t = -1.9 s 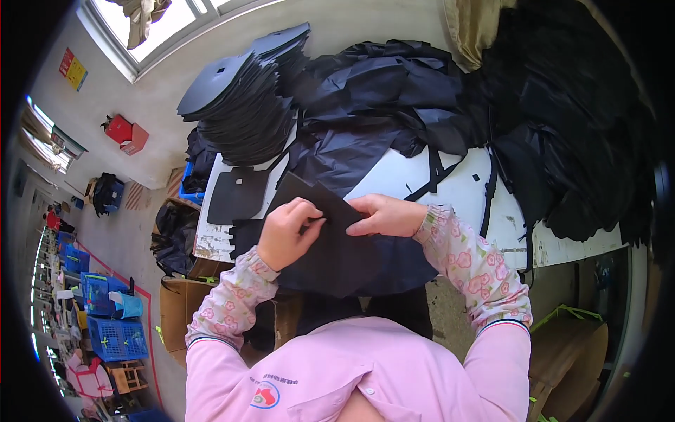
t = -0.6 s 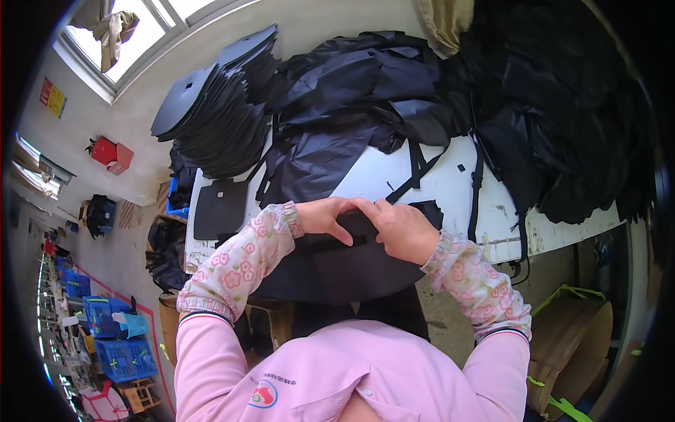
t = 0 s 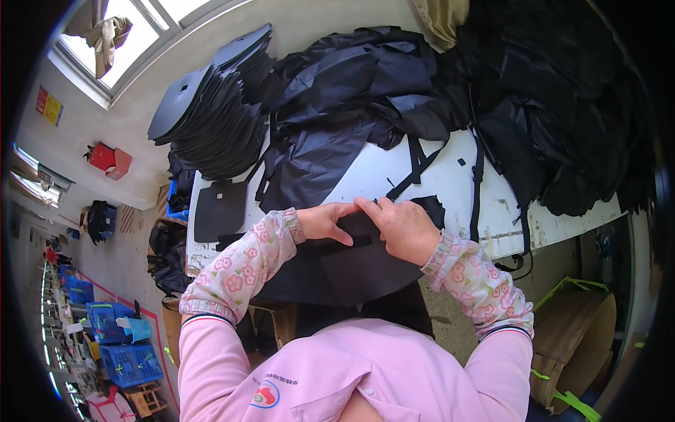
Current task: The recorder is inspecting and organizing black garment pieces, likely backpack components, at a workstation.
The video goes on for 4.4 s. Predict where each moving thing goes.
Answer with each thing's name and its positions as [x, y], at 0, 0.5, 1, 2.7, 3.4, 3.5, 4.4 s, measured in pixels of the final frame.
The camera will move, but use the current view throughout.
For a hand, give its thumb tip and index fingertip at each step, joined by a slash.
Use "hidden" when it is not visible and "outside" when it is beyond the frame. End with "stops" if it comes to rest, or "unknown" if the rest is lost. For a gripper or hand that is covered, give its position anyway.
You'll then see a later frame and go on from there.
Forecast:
dark gray slotted foam panel: [369, 261] [384, 246] stops
long black fabric piece: [314, 167] [314, 167] [314, 167] [316, 170] [309, 291] [319, 290] [321, 259]
left hand: [352, 248]/[375, 214] [373, 257]/[380, 216] [373, 274]/[377, 233] [294, 159]/[291, 148] [196, 284]/[192, 277] [206, 284]/[202, 276] [227, 257]/[218, 248]
right hand: [389, 232]/[364, 201] [395, 216]/[384, 187] [372, 155]/[361, 134] [346, 204]/[341, 195] [428, 292]/[413, 278] [426, 265]/[412, 250] [389, 277]/[369, 237]

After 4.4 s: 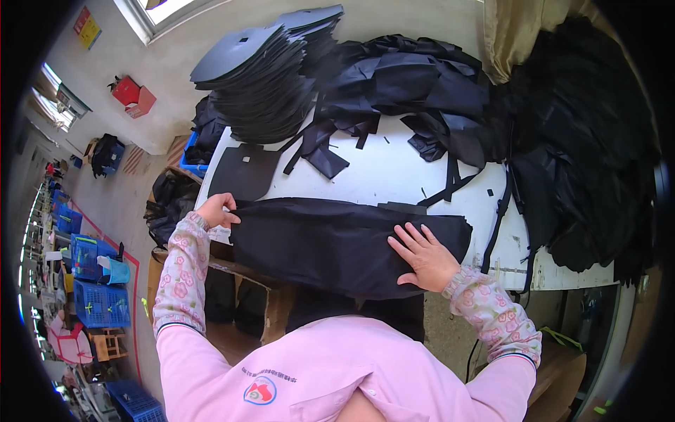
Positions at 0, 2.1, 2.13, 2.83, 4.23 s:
dark gray slotted foam panel: [244, 173] [353, 241] [354, 241] [396, 249] [420, 249]
long black fabric piece: [337, 248] [319, 245] stops
black webbing strap: hidden hidden hidden [299, 214] [331, 218]
left hand: [238, 222]/[232, 210] [345, 226]/[338, 212] [345, 223]/[338, 212] [197, 201]/[191, 198] [390, 275]/[413, 236]
right hand: [401, 283]/[393, 239] [366, 204]/[351, 215] [367, 208]/[354, 218] [421, 233]/[422, 212] [436, 207]/[444, 192]

